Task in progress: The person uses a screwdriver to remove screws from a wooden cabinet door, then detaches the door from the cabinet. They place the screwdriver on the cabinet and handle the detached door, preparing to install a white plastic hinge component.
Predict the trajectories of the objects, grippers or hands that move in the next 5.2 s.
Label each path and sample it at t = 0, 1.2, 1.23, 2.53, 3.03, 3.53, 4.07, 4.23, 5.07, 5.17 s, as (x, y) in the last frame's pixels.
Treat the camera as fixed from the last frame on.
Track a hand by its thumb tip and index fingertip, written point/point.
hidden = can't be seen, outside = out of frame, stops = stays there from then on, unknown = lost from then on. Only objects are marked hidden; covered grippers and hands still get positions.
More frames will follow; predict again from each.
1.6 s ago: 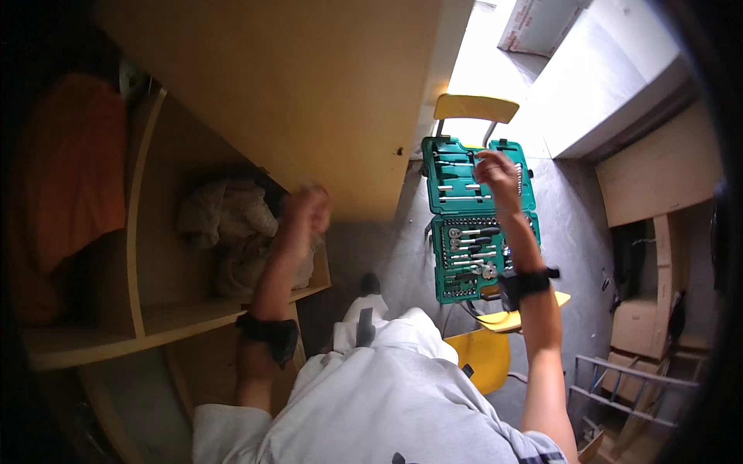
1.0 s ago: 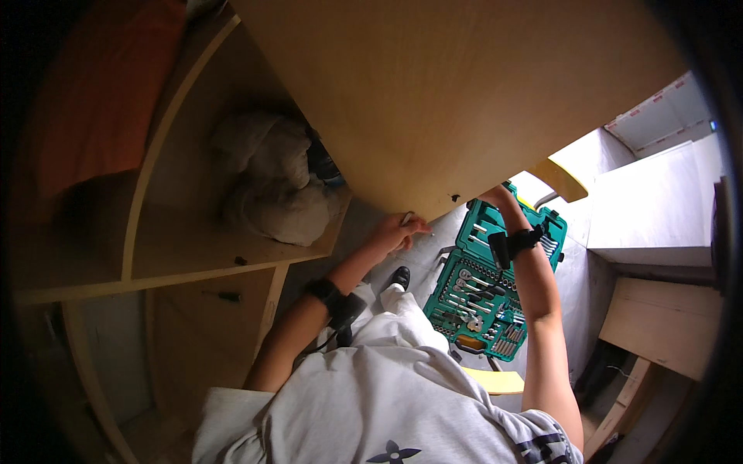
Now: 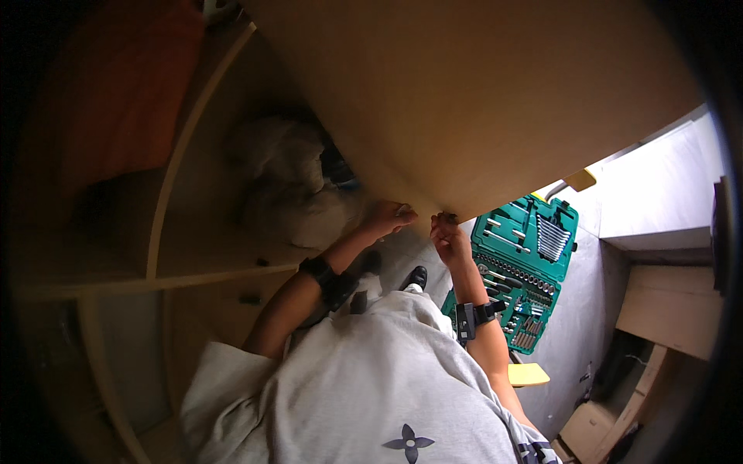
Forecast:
wooden cabinet door: (459, 87) (445, 94) (446, 94) (465, 39) (452, 7) (460, 1) (474, 8) (475, 11) (467, 16) (471, 20)
left hand: (417, 216)/(418, 213) (407, 214)/(404, 215) (407, 214)/(405, 215) (429, 238)/(426, 239) (408, 226)/(415, 223) (406, 210)/(404, 214) (419, 214)/(418, 217) (422, 215)/(421, 218) (425, 227)/(421, 227) (426, 227)/(422, 229)
right hand: (444, 219)/(442, 214) (459, 212)/(463, 215) (458, 212)/(466, 215) (422, 246)/(421, 253) (436, 215)/(439, 220) (436, 208)/(437, 211) (435, 216)/(435, 219) (433, 218)/(434, 222) (444, 217)/(448, 219) (436, 224)/(435, 227)

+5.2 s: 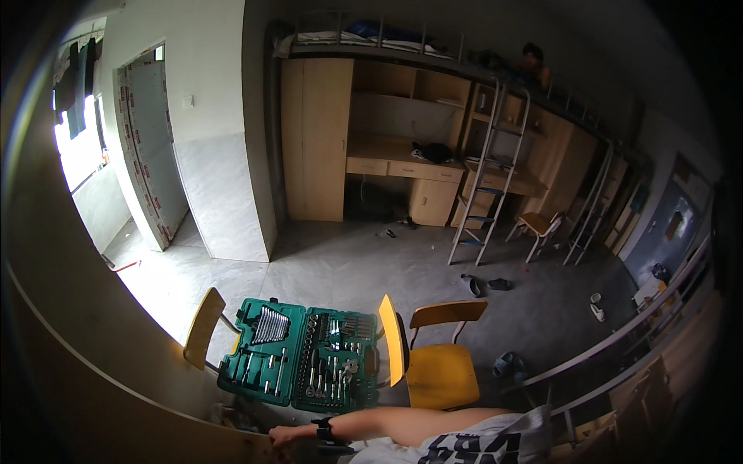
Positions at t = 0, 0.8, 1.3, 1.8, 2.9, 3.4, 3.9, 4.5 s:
wooden cabinet door: (99, 412) (99, 409) (139, 447) outside (157, 463) outside (112, 447) (115, 437)
left hand: (280, 455)/(283, 457) (289, 453)/(294, 453) (282, 448)/(278, 444) (268, 444)/(265, 440) (266, 445)/(264, 441) (268, 445)/(263, 442) (272, 448)/(270, 444) (267, 454)/(270, 451)
right hand: (274, 447)/(279, 447) (276, 436)/(276, 437) (264, 394)/(258, 396) (258, 431)/(252, 429) (261, 432)/(258, 431) (261, 434)/(256, 433) (263, 448)/(256, 443) (269, 446)/(262, 443)

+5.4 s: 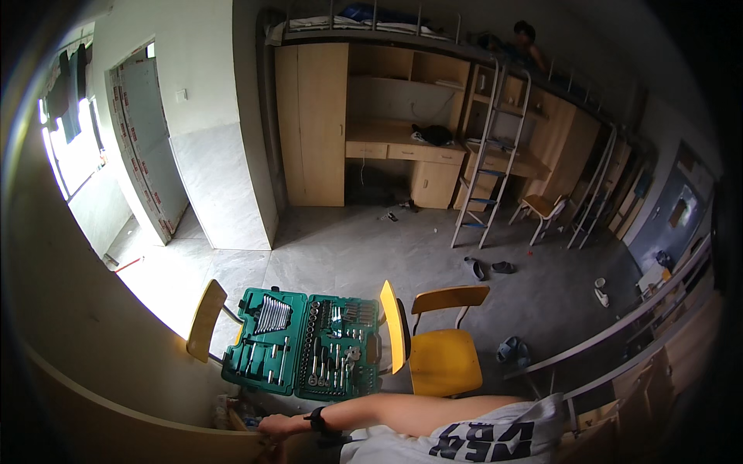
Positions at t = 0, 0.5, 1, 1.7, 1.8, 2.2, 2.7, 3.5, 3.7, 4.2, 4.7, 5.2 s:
wooden cabinet door: (122, 435) (125, 436) (126, 437) (127, 438) (127, 438) (127, 438) (134, 446) outside outside outside outside outside
left hand: (268, 441)/(270, 439) (270, 440)/(272, 437) (272, 439)/(274, 436) (275, 441)/(276, 437) (276, 441)/(277, 437) (276, 443)/(278, 439) (278, 446)/(279, 442) outside outside outside outside outside
right hand: (270, 441)/(267, 435) (272, 441)/(267, 435) (274, 440)/(269, 434) (278, 440)/(271, 435) (278, 439)/(271, 435) (278, 440)/(271, 435) (281, 446)/(277, 438) outside outside outside outside outside

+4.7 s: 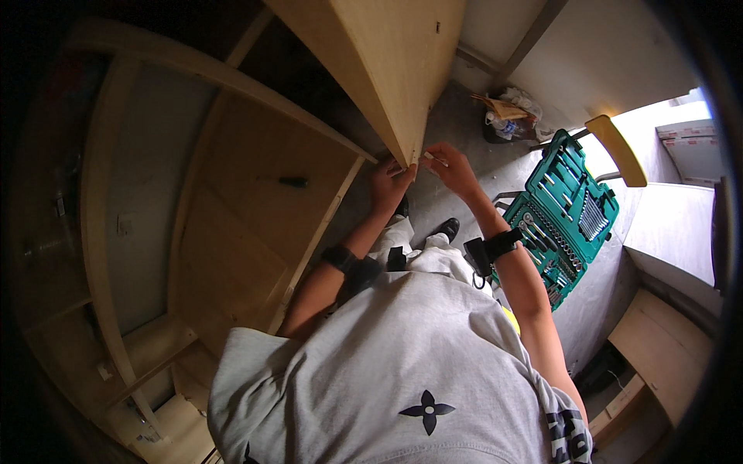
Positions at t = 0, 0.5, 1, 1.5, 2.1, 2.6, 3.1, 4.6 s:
wooden cabinet door: (377, 58) (392, 59) (403, 59) (399, 61) (388, 61) (411, 65) (353, 53) (321, 20)
small white plastic handle piece: (435, 159) (427, 159) (428, 158) (423, 157) (424, 157) (421, 179) stops
left hand: (417, 168)/(410, 160) (413, 168)/(406, 153) (414, 168)/(404, 152) (411, 167)/(404, 151) (411, 168)/(403, 151) (403, 166)/(404, 152) (400, 147)/(397, 136) (374, 143)/(382, 144)
right hand: (428, 161)/(430, 152) (427, 163)/(430, 159) (426, 159)/(423, 149) (423, 159)/(419, 148) (421, 159)/(418, 150) (422, 155)/(418, 158) (422, 157)/(420, 155) (413, 158)/(410, 153)

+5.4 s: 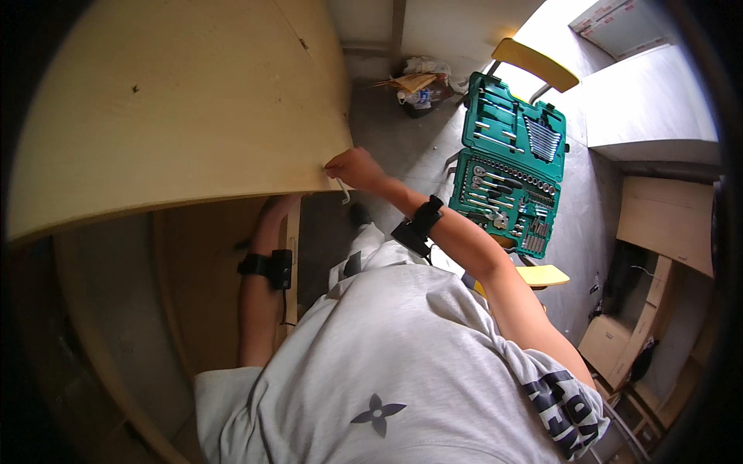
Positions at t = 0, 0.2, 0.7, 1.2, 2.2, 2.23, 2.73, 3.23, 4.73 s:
wooden cabinet door: (186, 110) (189, 112) (197, 123) (185, 127) (181, 124) (181, 124) (181, 121) (187, 116) (244, 102)
small white plastic handle piece: (342, 189) (345, 188) (346, 186) (346, 185) (341, 169) (341, 169) (343, 169) (346, 183) (349, 169)
right hand: (329, 173)/(328, 168) (332, 173)/(329, 167) (337, 172)/(335, 164) (337, 172)/(335, 164) (336, 173)/(332, 165) (336, 173)/(332, 165) (338, 172)/(335, 165) (339, 171)/(336, 163) (353, 177)/(353, 171)

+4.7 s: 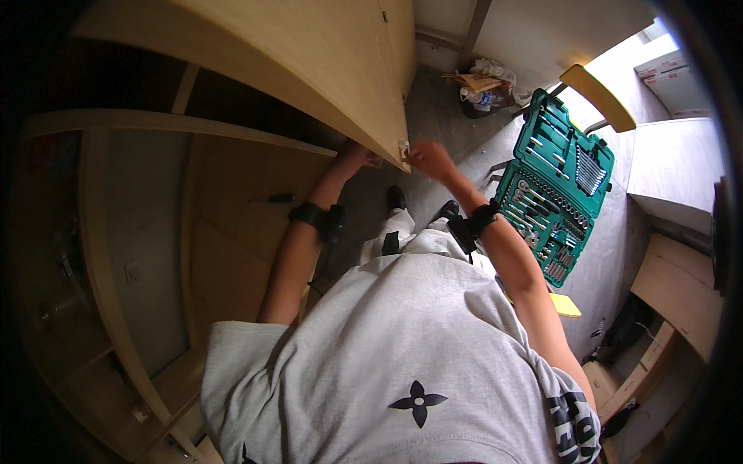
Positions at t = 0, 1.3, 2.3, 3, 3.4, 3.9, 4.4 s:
wooden cabinet door: (313, 58) (318, 64) (263, 61) (251, 58) (257, 53) (260, 47) (267, 44)

